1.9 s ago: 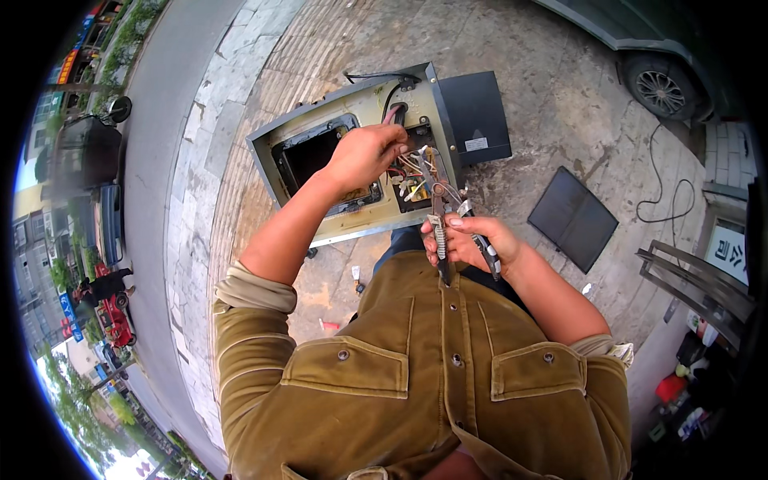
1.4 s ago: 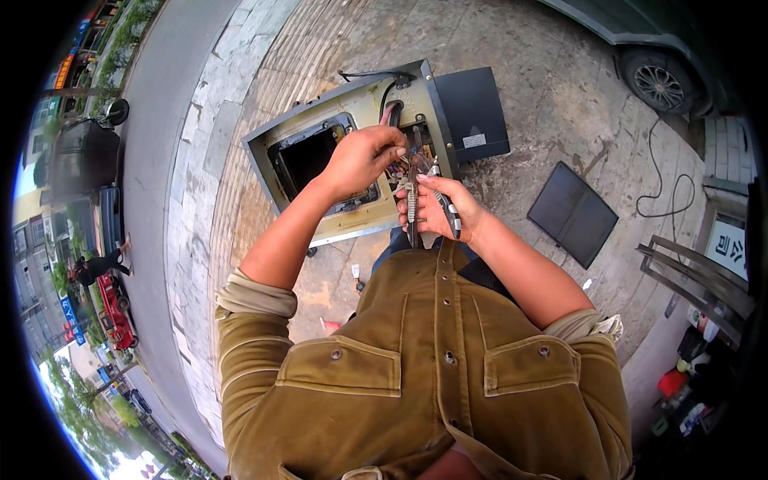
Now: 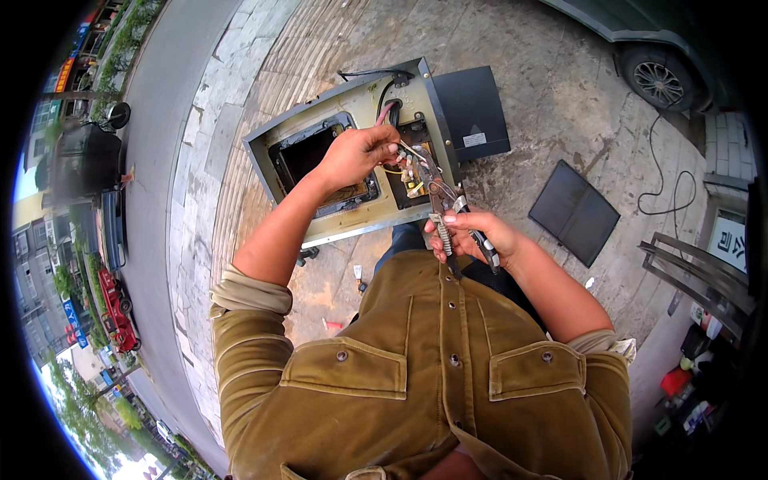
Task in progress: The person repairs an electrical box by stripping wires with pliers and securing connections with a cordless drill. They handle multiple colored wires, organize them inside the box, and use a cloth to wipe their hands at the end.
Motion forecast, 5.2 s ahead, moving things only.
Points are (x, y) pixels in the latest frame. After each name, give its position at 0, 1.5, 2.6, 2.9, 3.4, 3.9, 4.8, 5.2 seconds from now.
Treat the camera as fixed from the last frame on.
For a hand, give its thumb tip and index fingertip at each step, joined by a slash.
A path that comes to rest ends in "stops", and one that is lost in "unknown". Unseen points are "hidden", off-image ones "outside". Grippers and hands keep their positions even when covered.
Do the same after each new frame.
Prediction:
wire stripping pliers: (442, 199) (408, 178) (456, 202) (426, 204) (422, 181) (419, 187) (468, 185) (432, 210)
bundle of colored wires with pink sleeve: (398, 140) (396, 125) (393, 133) (395, 130) (391, 130) (392, 132) (377, 133) (374, 128)
left hand: (395, 150)/(394, 147) (398, 150)/(395, 152) (379, 173)/(387, 160) (390, 155)/(388, 151) (401, 160)/(398, 153) (403, 167)/(401, 160) (372, 183)/(380, 172) (360, 173)/(364, 168)
right hand: (445, 217)/(432, 230) (405, 179)/(387, 189) (453, 210)/(440, 221) (429, 215)/(412, 235) (419, 187)/(404, 207) (417, 194)/(400, 210) (465, 203)/(447, 208) (435, 234)/(420, 239)

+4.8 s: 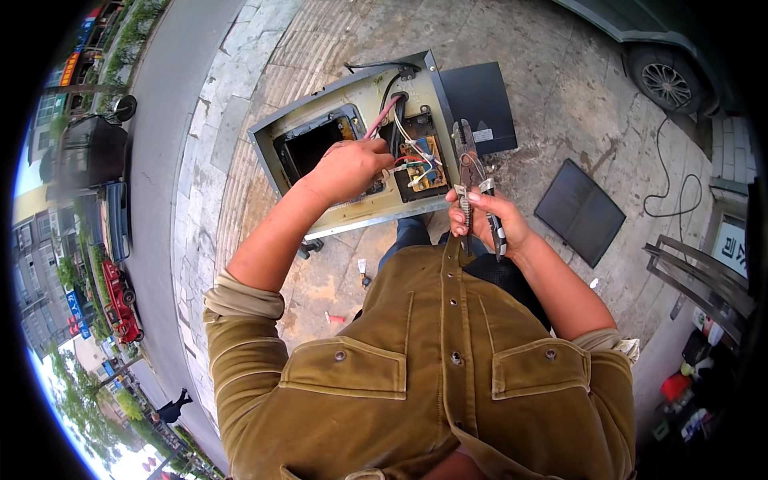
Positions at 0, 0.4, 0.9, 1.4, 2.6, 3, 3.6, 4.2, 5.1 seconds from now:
wire stripping pliers: (473, 178) (437, 202) (421, 188) (416, 171) (421, 180) (429, 176) (490, 162) (444, 149) (489, 176)
bundle of colored wires with pink sleeve: (383, 125) (379, 119) (395, 120) (396, 120) (392, 120) (384, 114) (362, 82) (396, 120) (393, 122)
left hand: (377, 174)/(385, 164) (365, 165)/(369, 159) (393, 150)/(391, 145) (400, 153)/(399, 146) (401, 164)/(397, 158) (373, 140)/(369, 141) (325, 33)/(323, 45) (373, 129)/(387, 121) (388, 163)/(389, 156)
right hand: (470, 195)/(452, 200) (439, 226)/(423, 231) (420, 199)/(398, 216) (405, 181)/(393, 192) (414, 188)/(402, 206) (420, 191)/(413, 201) (488, 177)/(462, 171) (432, 170)/(423, 165) (485, 200)/(464, 187)

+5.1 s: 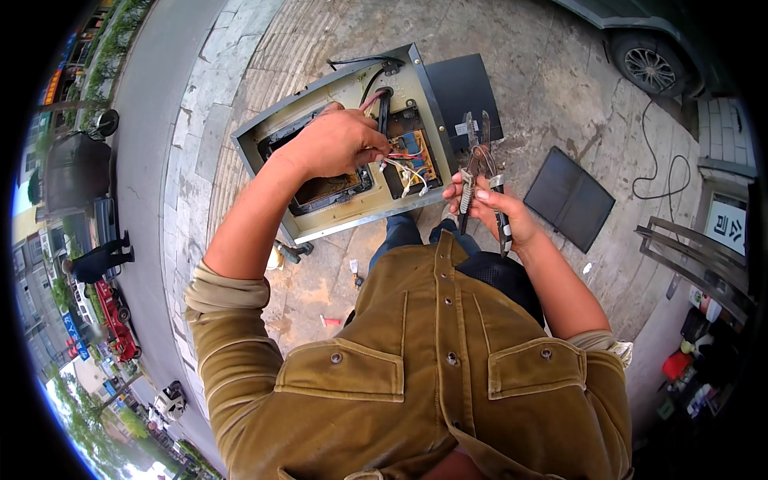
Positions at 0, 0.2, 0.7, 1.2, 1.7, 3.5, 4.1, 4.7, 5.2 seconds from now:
wire stripping pliers: (481, 167) (476, 168) (455, 188) (405, 171) (417, 164) (517, 166) (533, 173) (532, 173) (536, 183)
bundle of colored wires with pink sleeve: (379, 118) (373, 114) (371, 117) (374, 109) (375, 110) (356, 115) stops
left hand: (376, 159)/(378, 152) (381, 187)/(378, 181) (380, 156)/(376, 152) (393, 145)/(388, 141) (404, 153)/(398, 146) (382, 149)/(388, 142) (382, 159)/(388, 150) (389, 166)/(391, 163) (381, 166)/(384, 158)
right hand: (478, 191)/(455, 179) (473, 194)/(452, 182) (457, 216)/(433, 206) (410, 183)/(384, 196) (417, 173)/(389, 185) (517, 200)/(494, 170) (531, 208)/(508, 176) (530, 209)/(505, 175) (535, 217)/(511, 180)

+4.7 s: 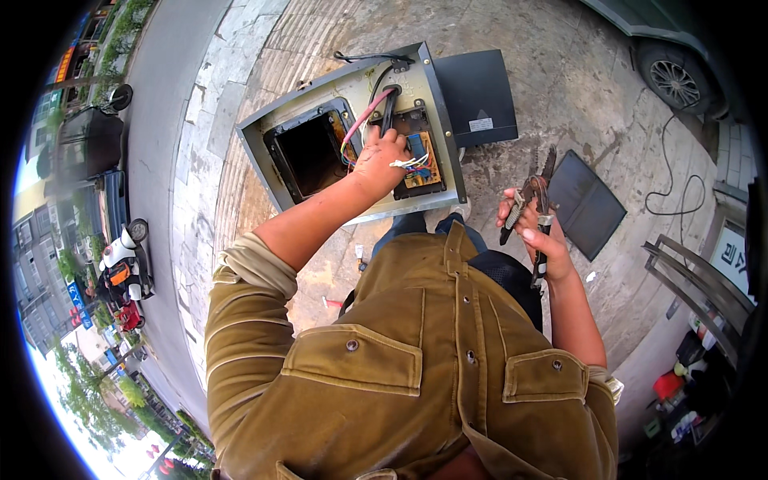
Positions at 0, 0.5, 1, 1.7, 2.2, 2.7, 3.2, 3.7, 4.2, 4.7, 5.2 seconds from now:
wire stripping pliers: (536, 194) (540, 206) (535, 210) (535, 221) (515, 217) (431, 150) (424, 141) (418, 137) (415, 126) (405, 85) (403, 130)
left hand: (394, 166)/(397, 162) (385, 166)/(389, 157) (388, 159)/(393, 156) (390, 153)/(387, 150) (378, 173)/(387, 159) (388, 168)/(399, 146) (426, 152)/(425, 139) (415, 164)/(411, 136) (419, 168)/(410, 144) (406, 87)/(402, 90) (392, 167)/(395, 159)
right hand: (528, 234)/(509, 191) (533, 243)/(515, 197) (523, 253)/(507, 206) (524, 265)/(507, 217) (507, 250)/(490, 214) (426, 144)/(417, 164) (431, 141)/(426, 145) (422, 134)/(414, 141) (398, 121)/(387, 130) (388, 88)/(375, 80) (387, 130)/(378, 142)

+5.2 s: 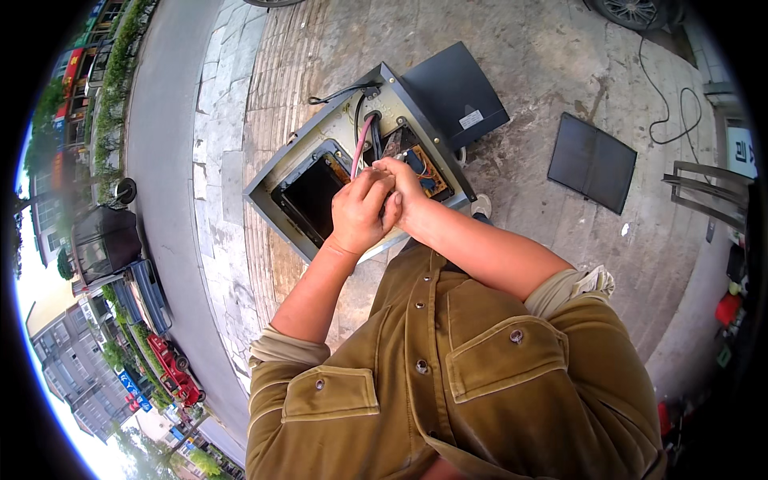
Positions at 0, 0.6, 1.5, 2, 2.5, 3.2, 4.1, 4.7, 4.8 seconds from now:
wire stripping pliers: (392, 154) (393, 150) (395, 146) (378, 160) (389, 168) (387, 157) (399, 163) (413, 162) (416, 168)
left hand: (393, 191)/(392, 183) (383, 86)/(377, 95) (384, 173)/(382, 173) (377, 192)/(369, 188) (393, 206)/(386, 199) (389, 197)/(387, 191) (422, 219)/(407, 192) (394, 225)/(386, 205) (385, 231)/(378, 213)
right hand: (379, 158)/(374, 172) (362, 99)/(343, 94) (371, 160)/(375, 167) (365, 167)/(360, 174) (377, 174)/(378, 186) (376, 169)/(376, 177) (388, 168)/(382, 182) (402, 167)/(404, 181) (404, 174)/(407, 184)

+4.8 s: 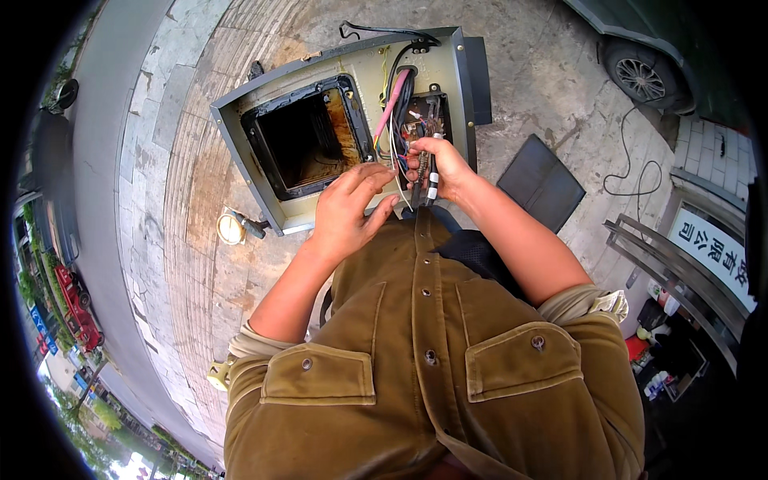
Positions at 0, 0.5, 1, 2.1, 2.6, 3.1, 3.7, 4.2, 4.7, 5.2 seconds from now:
wire stripping pliers: (430, 139) (449, 133) (450, 132) (345, 207) (308, 267) (312, 257) (333, 246) (373, 226) stops
bundle of colored wires with pink sleeve: (390, 116) (390, 116) (390, 116) (390, 116) (390, 116) (390, 116) (390, 116) (390, 116) (379, 136) (366, 132)
left hand: (389, 197)/(391, 175) (361, 196)/(361, 181) (353, 207)/(354, 194) (328, 293)/(289, 264) (290, 273)/(301, 275) (299, 249)/(310, 257) (291, 252)/(297, 252) (237, 239)/(231, 229) (423, 94)/(416, 88) (415, 87)/(422, 75)
right hand: (413, 141)/(412, 152) (420, 138)/(428, 148) (421, 142)/(423, 151) (289, 291)/(279, 231) (290, 215)/(285, 183) (278, 227)/(277, 188) (315, 276)/(304, 251) (416, 253)/(423, 234) (444, 145)/(470, 125) (445, 146)/(468, 127)

